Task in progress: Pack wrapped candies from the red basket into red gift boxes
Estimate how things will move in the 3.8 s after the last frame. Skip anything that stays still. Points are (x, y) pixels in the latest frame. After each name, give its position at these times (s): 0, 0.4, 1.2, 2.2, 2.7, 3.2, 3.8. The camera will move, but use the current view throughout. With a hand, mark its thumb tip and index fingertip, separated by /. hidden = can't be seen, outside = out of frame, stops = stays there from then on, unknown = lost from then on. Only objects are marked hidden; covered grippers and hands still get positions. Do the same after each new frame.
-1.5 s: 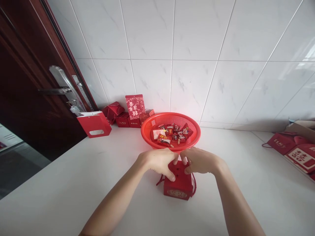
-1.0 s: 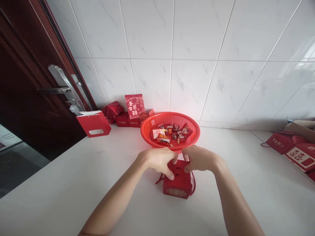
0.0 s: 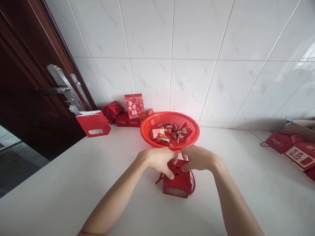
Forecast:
red gift box with gold emblem and cord handles: (177, 180) (177, 178) (180, 180) (189, 163) (201, 163) (202, 159) (199, 164)
left hand: (173, 181)/(173, 166) (170, 171)/(169, 162) (161, 169)/(171, 165) (191, 145)/(194, 132) (201, 158)/(195, 133) (200, 159)/(198, 150) (198, 165)/(195, 157)
right hand: (184, 171)/(185, 162) (193, 177)/(189, 169) (197, 159)/(194, 151) (193, 144)/(195, 141) (199, 133)/(202, 131) (203, 133)/(207, 131) (200, 148)/(197, 142)

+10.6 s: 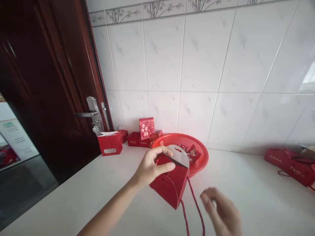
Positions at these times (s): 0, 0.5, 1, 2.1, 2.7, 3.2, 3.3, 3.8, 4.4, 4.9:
red gift box with white interior and cord handles: (171, 178) (183, 188) (182, 197) (183, 203) (184, 205) (183, 200) stops
pale pink candy packet: (167, 155) (167, 155) (167, 155) (167, 155) (167, 155) (167, 155) (167, 155) (167, 155) (172, 157) (174, 157)
left hand: (173, 164)/(170, 157) (183, 174)/(187, 165) (172, 180)/(183, 179) (163, 206)/(176, 177) (171, 187)/(174, 178) (170, 159)/(172, 158) (170, 161)/(172, 157) (177, 159)/(177, 156) (180, 165)/(176, 159) (177, 165)/(177, 160)

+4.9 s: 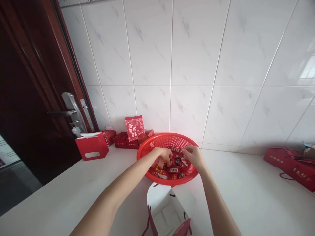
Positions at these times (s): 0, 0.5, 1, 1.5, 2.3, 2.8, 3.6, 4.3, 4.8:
red, yellow and white candy packet: (161, 174) (161, 174) (168, 167) (168, 161) stops
left hand: (168, 170)/(169, 164) (174, 161)/(173, 157) (163, 176)/(166, 163) (164, 153)/(162, 151) (164, 150)/(168, 143) (177, 161)/(180, 159) (174, 158)/(175, 157) (186, 147)/(183, 146) (185, 146)/(184, 145)
right hand: (184, 151)/(183, 154) (185, 149)/(184, 148) (185, 149)/(184, 149) (185, 149)/(184, 150) (185, 149)/(184, 150) stops

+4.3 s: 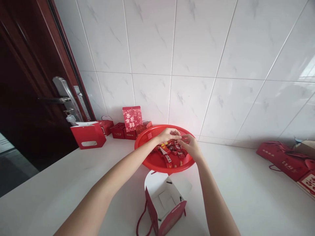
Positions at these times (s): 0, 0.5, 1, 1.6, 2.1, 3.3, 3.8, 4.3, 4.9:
left hand: (183, 138)/(180, 138) (183, 137)/(181, 137) (172, 147)/(169, 147) (173, 148)/(170, 148) unknown
right hand: (177, 140)/(181, 138) (180, 140)/(182, 139) (181, 141)/(182, 141) (184, 134)/(186, 138) (185, 133)/(185, 137) (185, 135)/(186, 136) stops

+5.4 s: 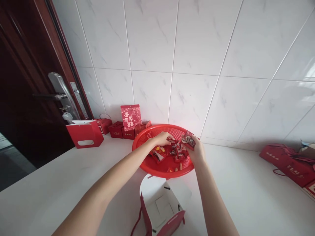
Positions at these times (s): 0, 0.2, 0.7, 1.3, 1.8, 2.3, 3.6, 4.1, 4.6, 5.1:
pale pink candy packet: (154, 146) (154, 146) (154, 146) (154, 146) (154, 146) (154, 146) (153, 149) (153, 151) (153, 154) (156, 149)
red, yellow and white candy packet: (158, 153) (158, 153) (158, 153) (158, 153) (158, 153) (158, 153) (158, 153) (158, 153) (164, 160) (165, 156)
left hand: (169, 144)/(173, 143) (167, 140)/(176, 139) (175, 136)/(178, 134) (177, 134)/(181, 134) (175, 157)/(181, 159) unknown

